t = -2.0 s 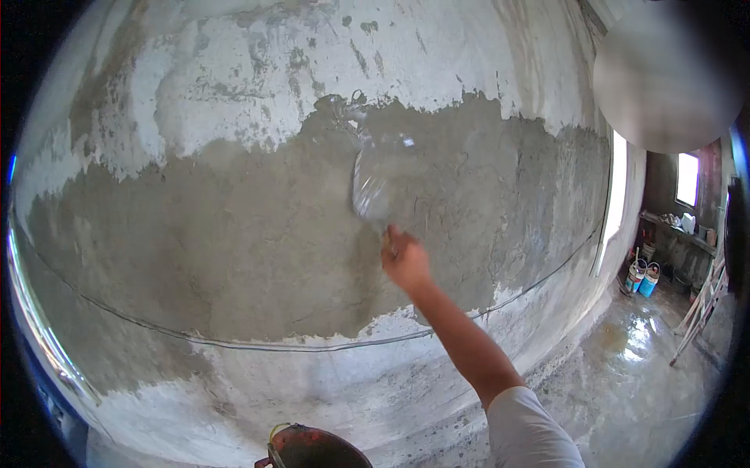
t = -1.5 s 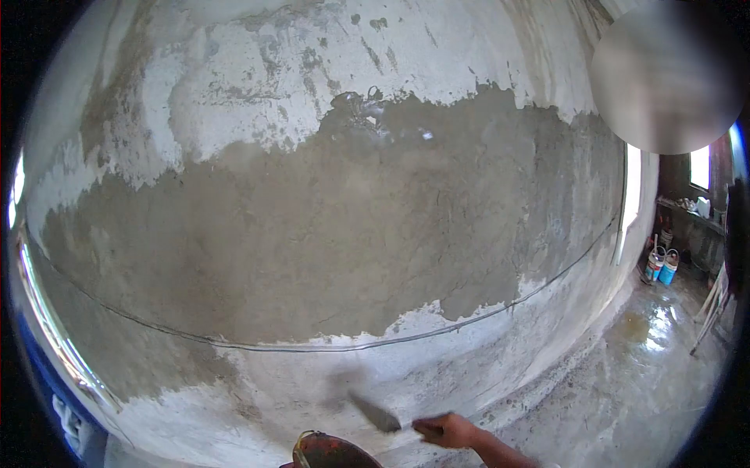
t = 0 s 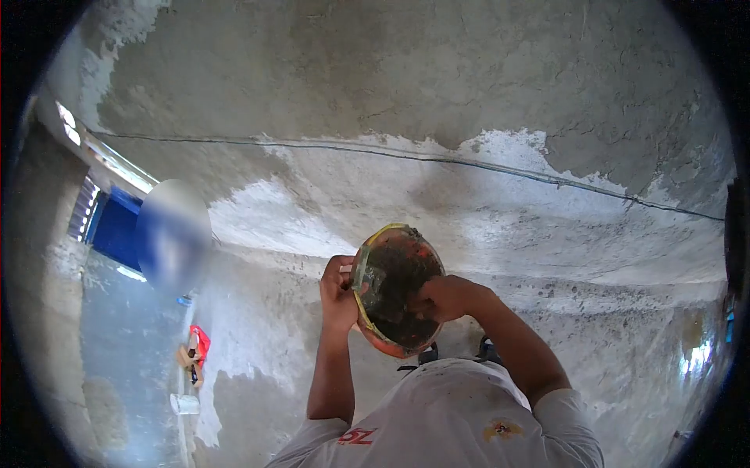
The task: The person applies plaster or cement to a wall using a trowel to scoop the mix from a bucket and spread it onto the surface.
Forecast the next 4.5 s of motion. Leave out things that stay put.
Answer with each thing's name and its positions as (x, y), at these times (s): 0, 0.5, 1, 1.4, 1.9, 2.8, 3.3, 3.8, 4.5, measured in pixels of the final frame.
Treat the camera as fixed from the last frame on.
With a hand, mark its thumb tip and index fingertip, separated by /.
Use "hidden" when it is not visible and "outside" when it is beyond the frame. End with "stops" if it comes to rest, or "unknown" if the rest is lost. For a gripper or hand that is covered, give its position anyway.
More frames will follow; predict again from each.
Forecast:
metal trowel with wooden handle: (405, 309) (442, 269) (567, 92) hidden outside outside (456, 289) (412, 310) (401, 307)
orange bucket with yellow handle: (398, 290) (410, 283) (422, 277) (412, 285) (379, 288) (395, 298) (385, 294) (394, 302) (396, 295)
left hand: (367, 284)/(357, 261) (367, 283)/(353, 259) (384, 255)/(375, 251) (370, 270)/(360, 269) (343, 289)/(336, 282) (359, 287)/(351, 280) (359, 298)/(343, 280) (359, 304)/(345, 282) (361, 296)/(347, 270)
right hand: (422, 312)/(416, 306) (486, 283)/(472, 290) (603, 150)/(569, 157) unknown

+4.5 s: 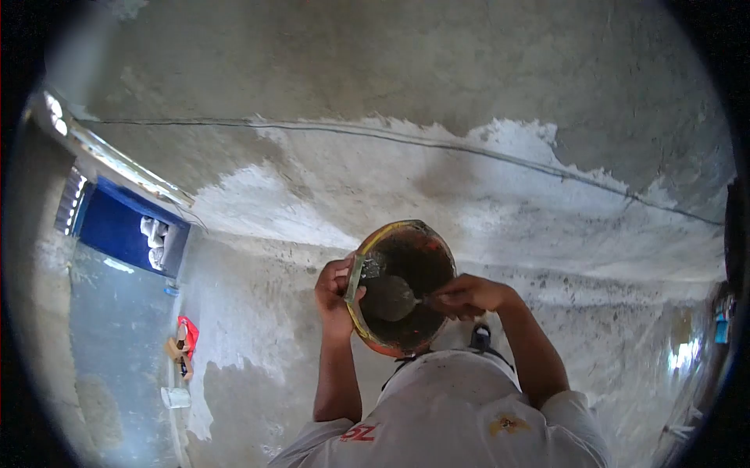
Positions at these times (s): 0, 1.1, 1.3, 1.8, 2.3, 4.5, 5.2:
orange bucket with yellow handle: (401, 288) (419, 276) (414, 272) (413, 270) (415, 270) hidden (380, 284)
left hand: (363, 289)/(349, 261) (381, 279)/(365, 259) (379, 278)/(362, 259) stops

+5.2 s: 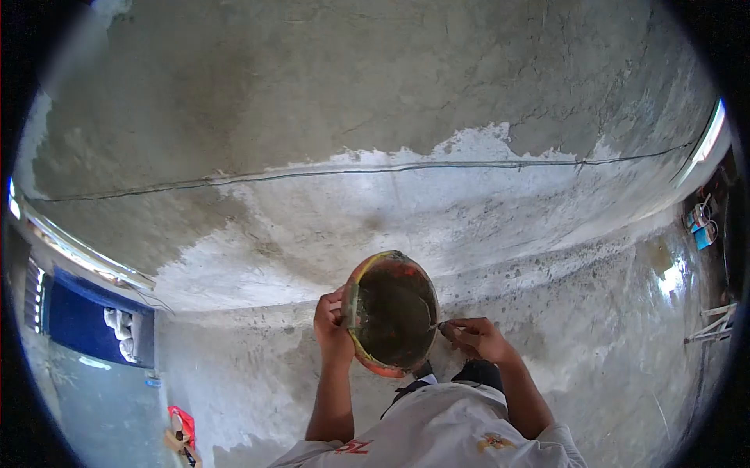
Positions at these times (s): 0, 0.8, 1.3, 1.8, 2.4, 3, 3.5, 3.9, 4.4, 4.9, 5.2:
metal trowel with wooden handle: (422, 328) (468, 291) (479, 293) (501, 247) hidden hidden outside outside outside (478, 263) (483, 279)
orange bucket with yellow handle: (391, 314) (451, 277) (462, 268) (447, 260) (431, 275) (411, 288) (402, 290) (400, 295) (412, 288) (430, 285) (450, 290)
left hand: (356, 313)/(345, 296) (415, 284)/(401, 261) (423, 267)/(411, 244) (407, 260)/(393, 241) (386, 261)/(376, 262) (365, 281)/(359, 288) (352, 290)/(347, 296) (360, 297)/(350, 301) (372, 296)/(361, 296) (394, 293)/(382, 296) (419, 293)/(406, 285)
right hand: (455, 331)/(446, 327) (493, 278)/(491, 274) (512, 277)/(499, 277) (544, 250)/(531, 266) unknown

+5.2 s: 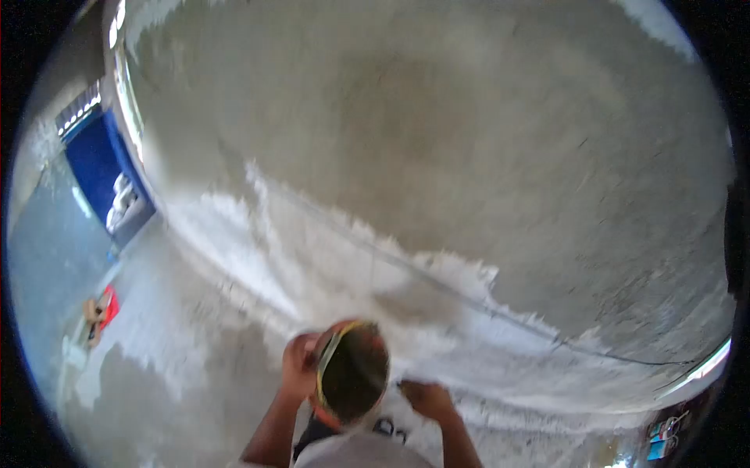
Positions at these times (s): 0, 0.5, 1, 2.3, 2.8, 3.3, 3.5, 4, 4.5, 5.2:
metal trowel with wooden handle: (396, 385) (376, 391) (348, 375) (448, 159) outside (432, 4) outside (421, 106) outside (341, 334)
orange bucket with yellow handle: (350, 372) (366, 362) (344, 362) (317, 321) (310, 342) (277, 337) (280, 336) (300, 350) (310, 347) (299, 332)
left hand: (324, 355)/(319, 342) (344, 353)/(345, 332) (316, 348)/(312, 328) (287, 291)/(285, 288) (284, 309)/(279, 307) (255, 316)/(248, 310) (256, 316)/(248, 311) (276, 322)/(270, 316) (284, 318)/(279, 315) (273, 324)/(266, 306)
right hand: (405, 394)/(403, 386) (389, 392)/(387, 391) (385, 382)/(372, 390) (488, 205)/(443, 194) (481, 11)/outside (473, 83)/(469, 33) (485, 19)/outside (470, 180)/(454, 135) (479, 55)/(471, 10) (373, 364)/(375, 344)

